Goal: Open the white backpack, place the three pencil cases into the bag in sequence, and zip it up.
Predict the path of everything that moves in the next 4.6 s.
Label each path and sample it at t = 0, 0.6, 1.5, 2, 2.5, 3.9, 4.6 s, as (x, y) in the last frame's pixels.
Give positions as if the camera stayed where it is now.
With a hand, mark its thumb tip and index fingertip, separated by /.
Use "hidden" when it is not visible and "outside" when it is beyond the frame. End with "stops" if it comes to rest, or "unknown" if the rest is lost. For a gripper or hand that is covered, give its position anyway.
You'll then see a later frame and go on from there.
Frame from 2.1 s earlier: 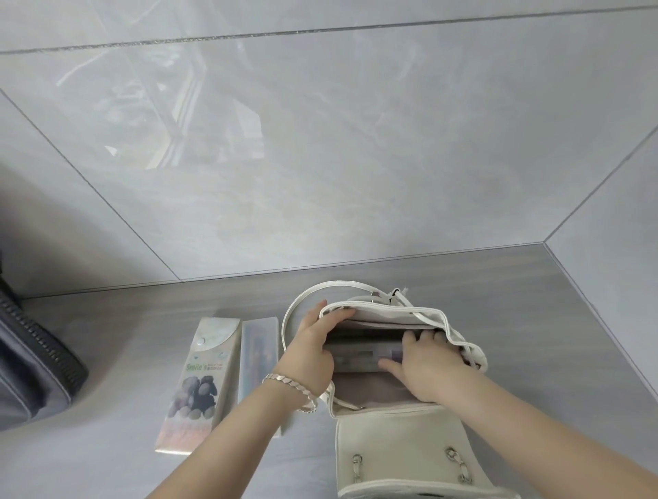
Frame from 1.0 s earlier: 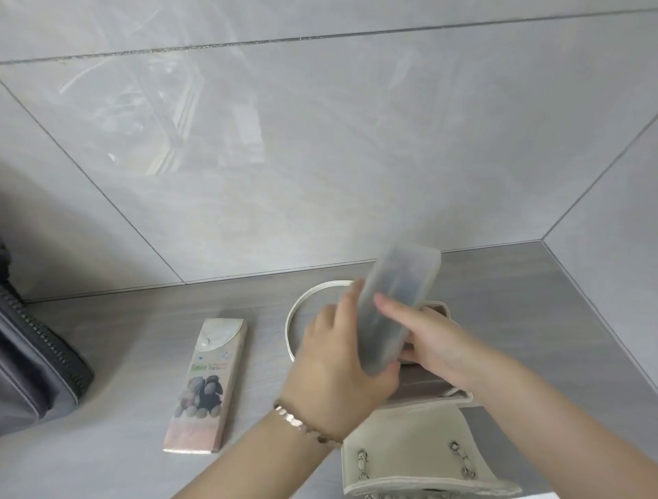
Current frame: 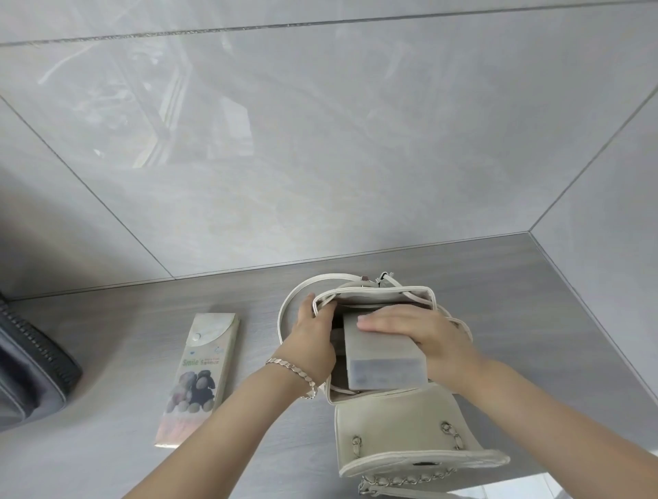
white quilted backpack: (391, 386) (394, 381) (391, 364) (391, 371) (385, 368) (400, 363) (400, 367)
frosted bluish pencil case: (382, 350) (371, 336) (388, 312) (367, 317) (362, 317) hidden hidden
pencil case with grape print: (197, 379) (197, 379) (197, 379) (197, 379) (202, 367) (383, 317) (371, 336)
left hand: (325, 337)/(341, 294) (313, 345)/(337, 298) (314, 332)/(330, 292) (314, 339)/(338, 293) (235, 376)/(185, 348) (386, 343)/(396, 300) (359, 322)/(330, 319)
right hand: (370, 350)/(351, 324) (402, 328)/(382, 308) (327, 327)/(323, 312) (354, 330)/(359, 321) (395, 311)/(383, 293) (437, 288)/(432, 289) (344, 380)/(335, 303)

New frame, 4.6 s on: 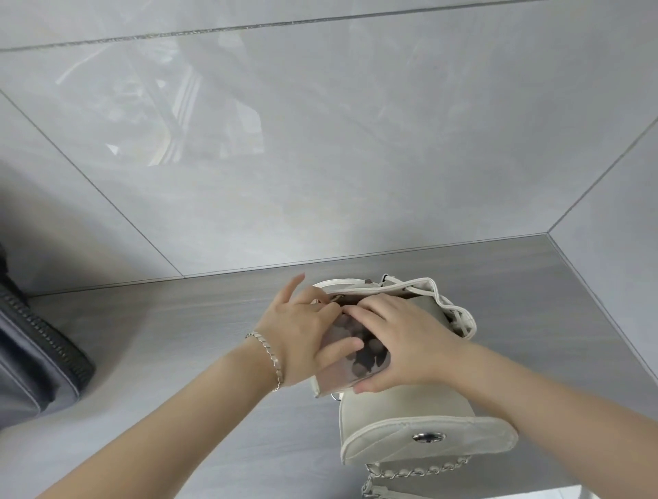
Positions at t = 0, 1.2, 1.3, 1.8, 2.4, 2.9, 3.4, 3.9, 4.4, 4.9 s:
white quilted backpack: (406, 376) (401, 380) (401, 380) (394, 372) (390, 376) (388, 377) (390, 366) (399, 351) (395, 351) (375, 395)
pencil case with grape print: (375, 345) (373, 347) (371, 347) (365, 341) (345, 344) (344, 346) (346, 333) (354, 320) (350, 325) (371, 359)
left hand: (363, 330)/(336, 324) (343, 362)/(335, 386) (337, 360)/(332, 383) (329, 347)/(323, 374) (325, 356)/(322, 366) (317, 373)/(315, 374) (320, 353)/(312, 355) (331, 350)/(315, 357) (318, 375)/(302, 359) (306, 316)/(296, 295)
right hand: (348, 387)/(341, 307) (362, 388)/(355, 314) (365, 389)/(353, 318) (361, 372)/(357, 322) (313, 375)/(296, 320) (322, 381)/(299, 339) (328, 359)/(307, 317) (341, 350)/(316, 306) (332, 356)/(310, 314) (307, 402)/(298, 351)

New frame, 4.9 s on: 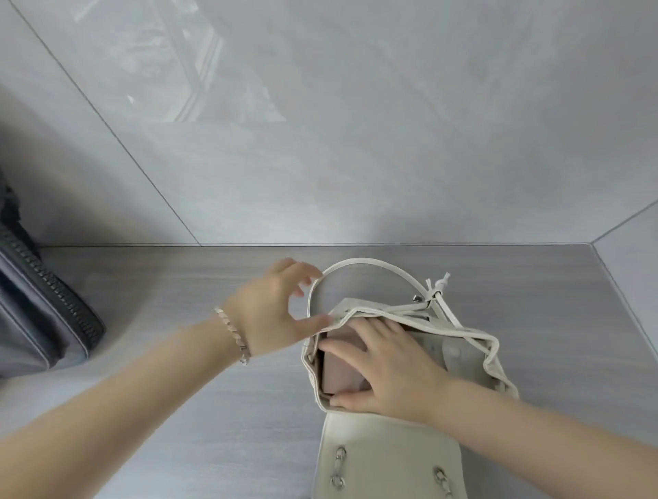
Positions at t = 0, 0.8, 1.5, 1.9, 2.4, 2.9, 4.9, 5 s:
white quilted backpack: (403, 401) (417, 389) (404, 391) (406, 379) (415, 342) (384, 332) (422, 349) (423, 349)
pencil case with grape print: (401, 362) (400, 340) (395, 339) (403, 339) (414, 314) hidden hidden hidden
left hand: (338, 309)/(326, 284) (325, 341)/(317, 377) (325, 343)/(324, 384) (332, 326)/(323, 302) (314, 302)/(347, 248) (325, 389)/(351, 339) unknown
right hand: (329, 399)/(321, 342) (357, 364)/(361, 295) (377, 368)/(416, 379) (431, 317)/(458, 267) (502, 304)/(490, 276) (403, 389)/(421, 338) (424, 364)/(470, 399) (407, 379)/(447, 423)

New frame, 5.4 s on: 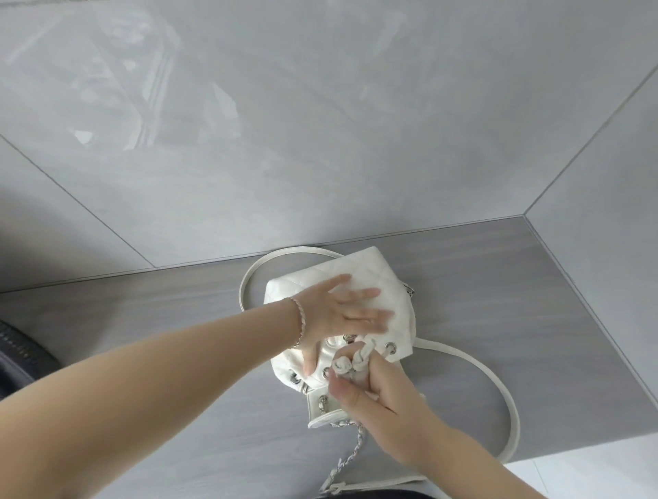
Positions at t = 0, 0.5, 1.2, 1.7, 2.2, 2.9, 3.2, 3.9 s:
left hand: (323, 363)/(387, 323) (380, 373)/(362, 337) (387, 342)/(365, 356) (347, 285)/(339, 293) (368, 339)/(367, 346) (327, 321)/(327, 300) (351, 343)/(350, 331) (355, 334)/(352, 325)
right hand: (328, 380)/(328, 377) (335, 367)/(333, 377) (332, 357)/(326, 325) (342, 348)/(344, 351) (355, 345)/(358, 359) (347, 344)/(360, 341) (338, 370)/(352, 359) (341, 324)/(339, 329)

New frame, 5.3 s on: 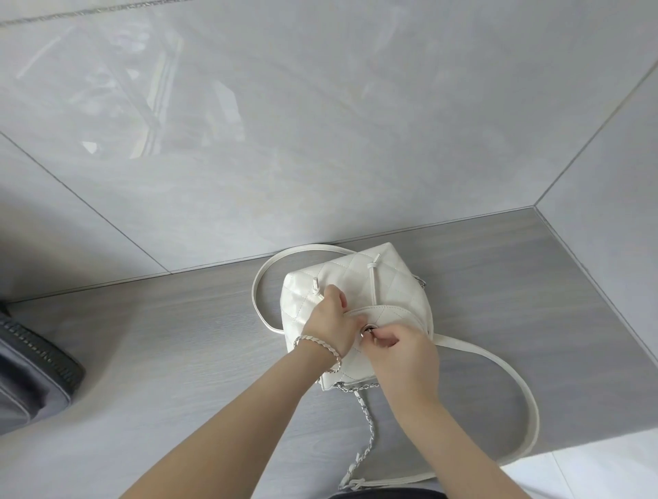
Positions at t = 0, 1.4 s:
white quilted backpack: (357, 314) (498, 272)
left hand: (361, 310)/(345, 308) (505, 255)/(485, 242)
right hand: (363, 333)/(368, 345) (566, 297)/(565, 308)

